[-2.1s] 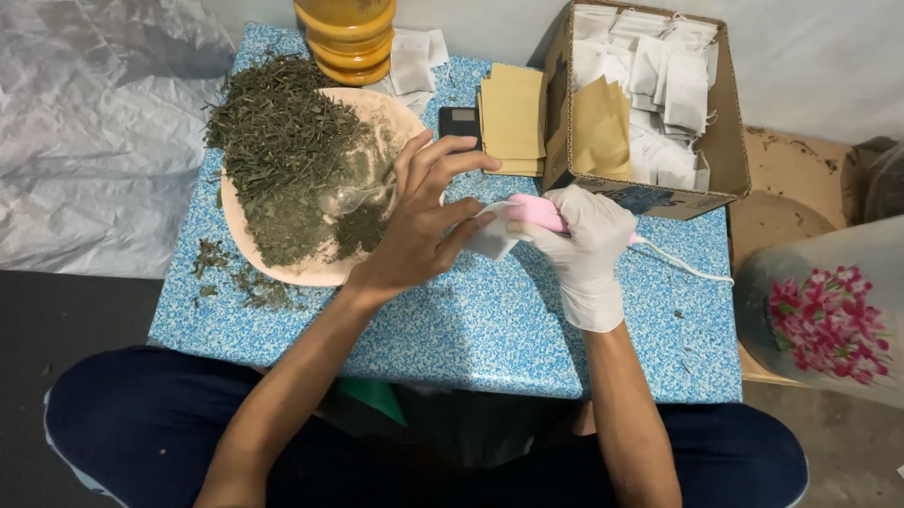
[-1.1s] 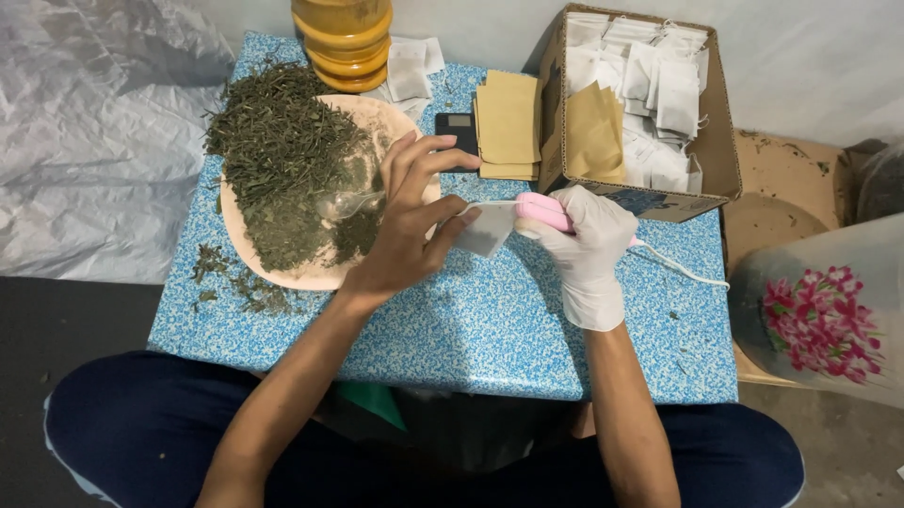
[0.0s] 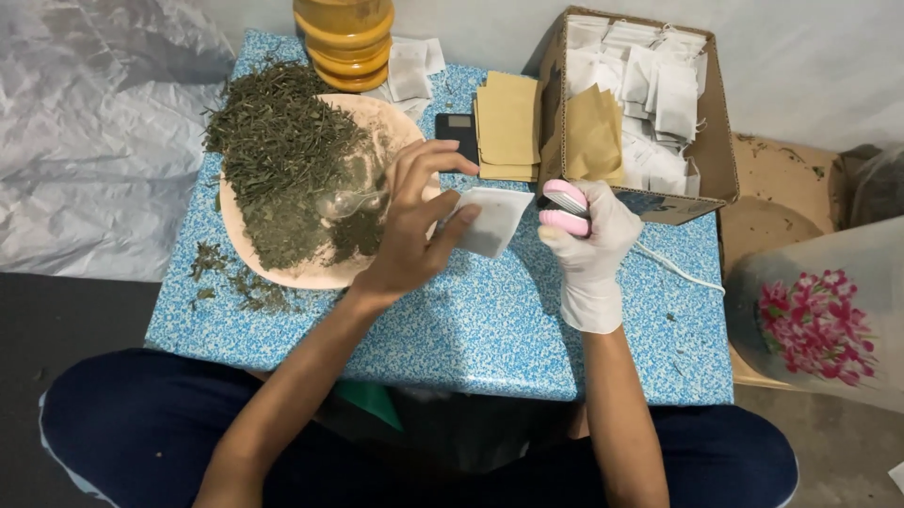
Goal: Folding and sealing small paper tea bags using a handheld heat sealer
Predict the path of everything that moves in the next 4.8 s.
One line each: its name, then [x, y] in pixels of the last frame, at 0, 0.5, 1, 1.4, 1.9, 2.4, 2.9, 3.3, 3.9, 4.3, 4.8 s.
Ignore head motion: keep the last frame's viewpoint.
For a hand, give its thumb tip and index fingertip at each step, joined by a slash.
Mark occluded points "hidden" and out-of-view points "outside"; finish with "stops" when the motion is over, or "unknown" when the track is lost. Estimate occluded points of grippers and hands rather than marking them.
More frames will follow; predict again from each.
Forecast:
pink handheld heat sealer: [568, 212] [565, 211] [553, 218] [540, 220] [524, 194] [523, 212] stops
white filled tea bag: [492, 220] [494, 224] [495, 231] [491, 237] [482, 230] [479, 240] [483, 240] [486, 239] [482, 240] [479, 226] [488, 240]
left hand: [481, 208]/[469, 218] [485, 209]/[474, 217] [493, 215]/[477, 223] [495, 217]/[481, 225] [481, 202]/[470, 204] [482, 212]/[475, 213] [481, 212]/[480, 218] [482, 213]/[481, 221] [493, 226]/[492, 215] [490, 224]/[494, 222] [494, 227]/[482, 236]
right hand: [523, 235]/[554, 197] [509, 230]/[552, 182] [497, 234]/[546, 177] [480, 230]/[542, 160] [465, 220]/[513, 172] [471, 236]/[515, 205] [471, 228]/[519, 207] [471, 229]/[521, 207] [471, 234]/[517, 214] [478, 225]/[523, 219] [478, 224]/[526, 215]

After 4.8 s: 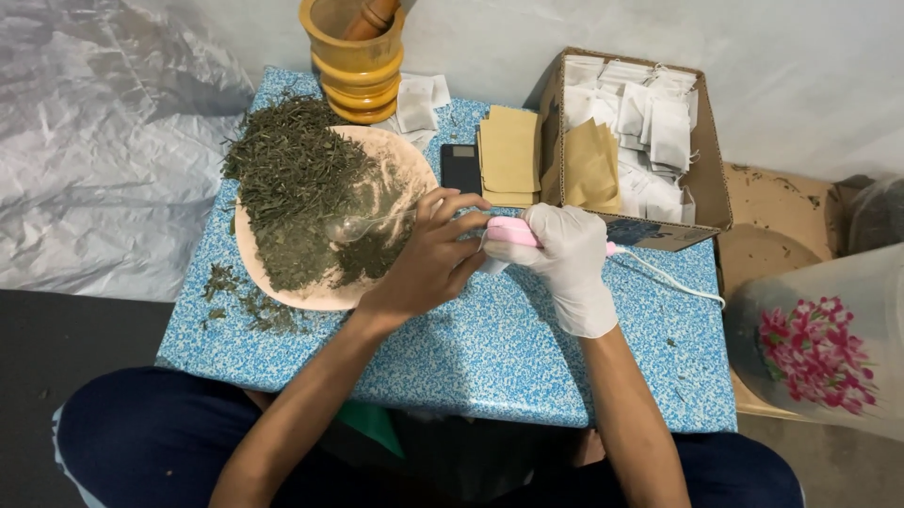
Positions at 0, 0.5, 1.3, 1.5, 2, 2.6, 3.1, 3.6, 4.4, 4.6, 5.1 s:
pink handheld heat sealer: [523, 234] [525, 235] [531, 232] [533, 232] [536, 230] [587, 214] [552, 231] [542, 245] [533, 265] [534, 274] [551, 272]
white filled tea bag: [490, 260] [488, 256] [486, 243] [484, 243] [479, 241] [444, 202] [451, 218] [472, 243] [480, 269] [478, 273] [476, 262]
left hand: [496, 247]/[484, 256] [496, 245]/[489, 246] [484, 235]/[471, 243] [483, 235]/[470, 242] [477, 230]/[466, 237] [430, 194]/[438, 209] [452, 211]/[441, 241] [470, 224]/[456, 241] [484, 243]/[478, 227] [473, 237]/[475, 227] [481, 200]/[480, 194]
right hand: [481, 245]/[526, 236] [484, 240]/[526, 234] [489, 243]/[535, 235] [491, 240]/[539, 237] [495, 236]/[539, 234] [544, 226]/[588, 228] [503, 253]/[537, 212] [502, 262]/[542, 197] [498, 289]/[529, 233] [494, 291]/[524, 225] [502, 214]/[519, 153]

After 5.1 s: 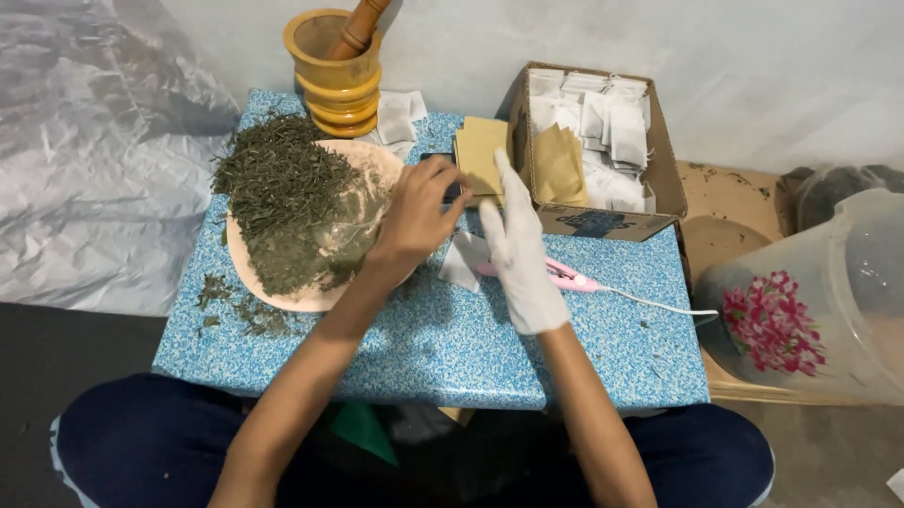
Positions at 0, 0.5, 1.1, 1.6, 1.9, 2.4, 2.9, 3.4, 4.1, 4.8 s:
brown paper envelope: [482, 157] [482, 157] [482, 157] [487, 155] [477, 178] [469, 187] [488, 216] [487, 210] [513, 207] [509, 217]
left hand: [465, 197]/[464, 191] [471, 185]/[473, 172] [482, 169]/[475, 170] [469, 149]/[472, 143] [441, 140]/[446, 140] [421, 159]/[426, 160] [526, 280]/[521, 189] [531, 270]/[524, 174] [511, 230]/[502, 186] [498, 226]/[507, 182]
right hand: [484, 204]/[498, 151] [469, 171]/[497, 146] [470, 173]/[502, 130] [479, 198]/[530, 114] [494, 188]/[519, 135] [491, 217]/[496, 215] [513, 215]/[520, 227] [501, 218]/[505, 220] [504, 228]/[518, 230] [509, 231]/[522, 237]

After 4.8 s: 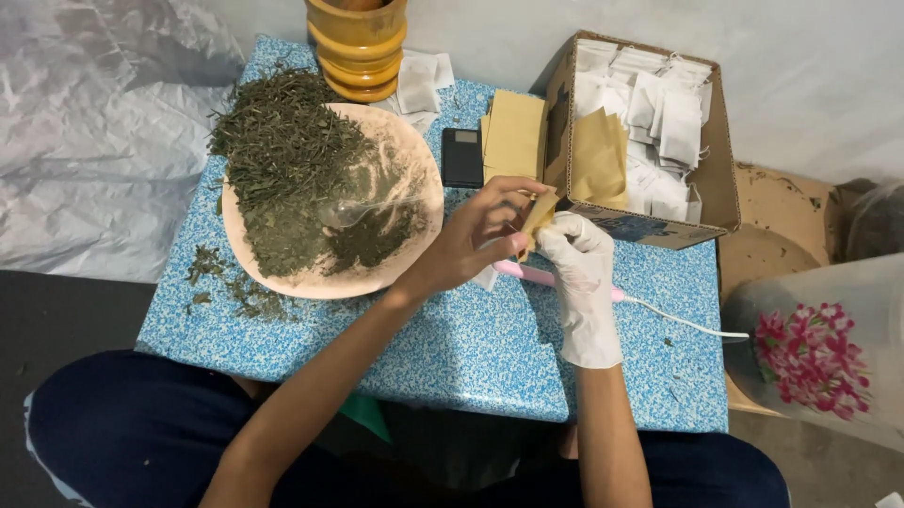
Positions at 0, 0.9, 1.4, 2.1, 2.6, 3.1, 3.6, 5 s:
white filled tea bag: [486, 275] [486, 275] [486, 275] [486, 275] [486, 275] [486, 275] [486, 275] [560, 191]
brown paper envelope: [535, 222] [521, 193] [542, 212] [548, 217] [522, 236] [511, 230] [483, 205] [484, 195]
left hand: [527, 240]/[542, 188] [507, 235]/[523, 193] [524, 253]/[543, 223] [530, 278]/[562, 220] [534, 265]/[538, 196] [526, 271]/[532, 202] [513, 251]/[504, 189] [515, 247]/[501, 164]
right hand: [535, 238]/[549, 246] [520, 240]/[548, 198] [529, 227]/[553, 190] [537, 228]/[542, 210] [528, 249]/[531, 229] [532, 228]/[536, 220] [511, 220]/[516, 193] [563, 215]/[584, 176]

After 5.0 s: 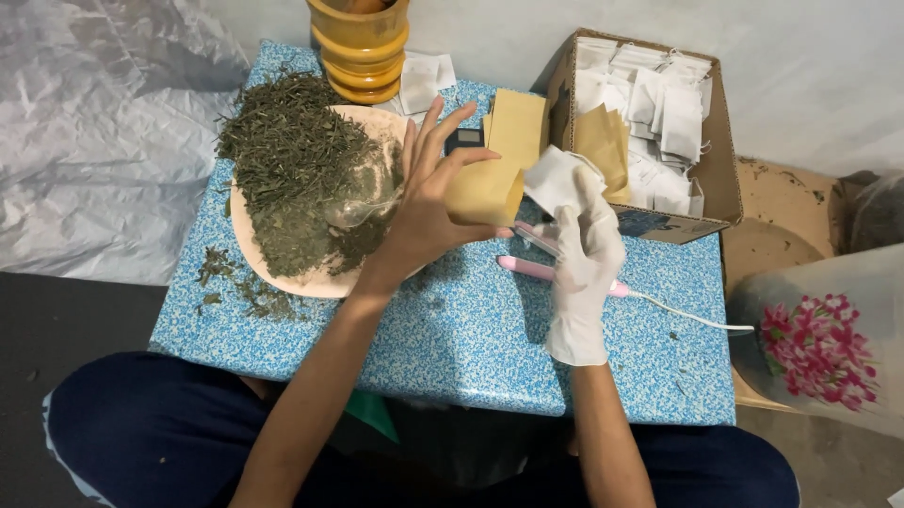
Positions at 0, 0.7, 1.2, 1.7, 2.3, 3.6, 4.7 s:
white filled tea bag: [559, 183] [556, 194] [547, 201] [557, 207] [553, 213] [504, 243] hidden
brown paper envelope: [484, 192] [482, 187] [488, 190] [496, 198] [496, 195] [492, 209] [496, 214]
left hand: [517, 243]/[501, 162] [520, 232]/[494, 148] [511, 225]/[500, 152] [520, 232]/[515, 161] [503, 221]/[512, 160] [510, 198]/[494, 185] [497, 209]/[507, 188]
right hand: [563, 210]/[583, 172] [563, 221]/[588, 185] [536, 219]/[562, 188] [573, 221]/[651, 173] [541, 221]/[539, 234] [481, 252]/[497, 214] [448, 258]/[477, 213]

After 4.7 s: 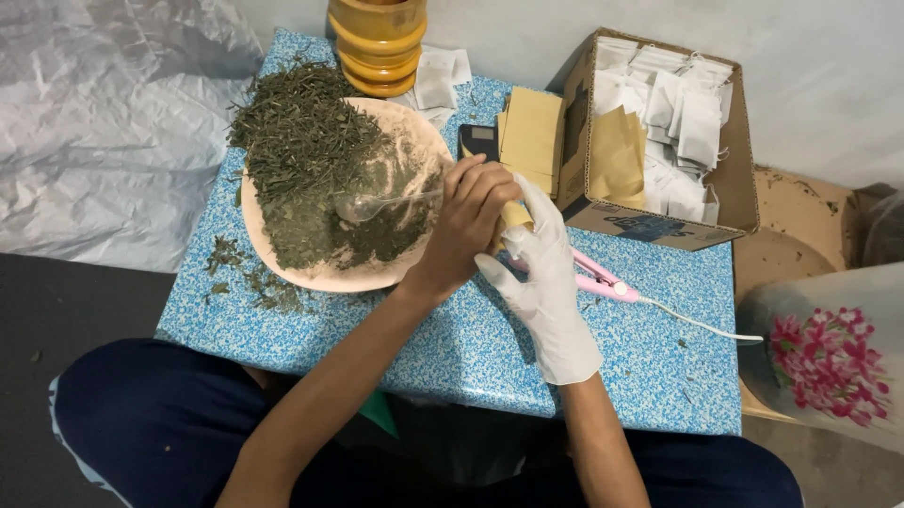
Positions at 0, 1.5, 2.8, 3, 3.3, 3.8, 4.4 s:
pink handheld heat sealer: [585, 277] [585, 277] [585, 277] [585, 277] [585, 277] [585, 277] [555, 280]
brown paper envelope: [513, 216] [503, 216] [533, 219] [523, 208] [519, 212] [523, 207] [503, 198]
left hand: [515, 210]/[524, 190] [526, 236]/[518, 177] [541, 215]/[514, 214] [528, 204]/[502, 203] [509, 185]/[498, 200] [505, 183]/[496, 178] [489, 171]/[479, 174]
right hand: [463, 259]/[493, 214] [465, 267]/[501, 218] [545, 224]/[556, 215] [500, 239]/[511, 238] [500, 247]/[514, 240] [514, 237]/[526, 234] [527, 292]/[566, 238]

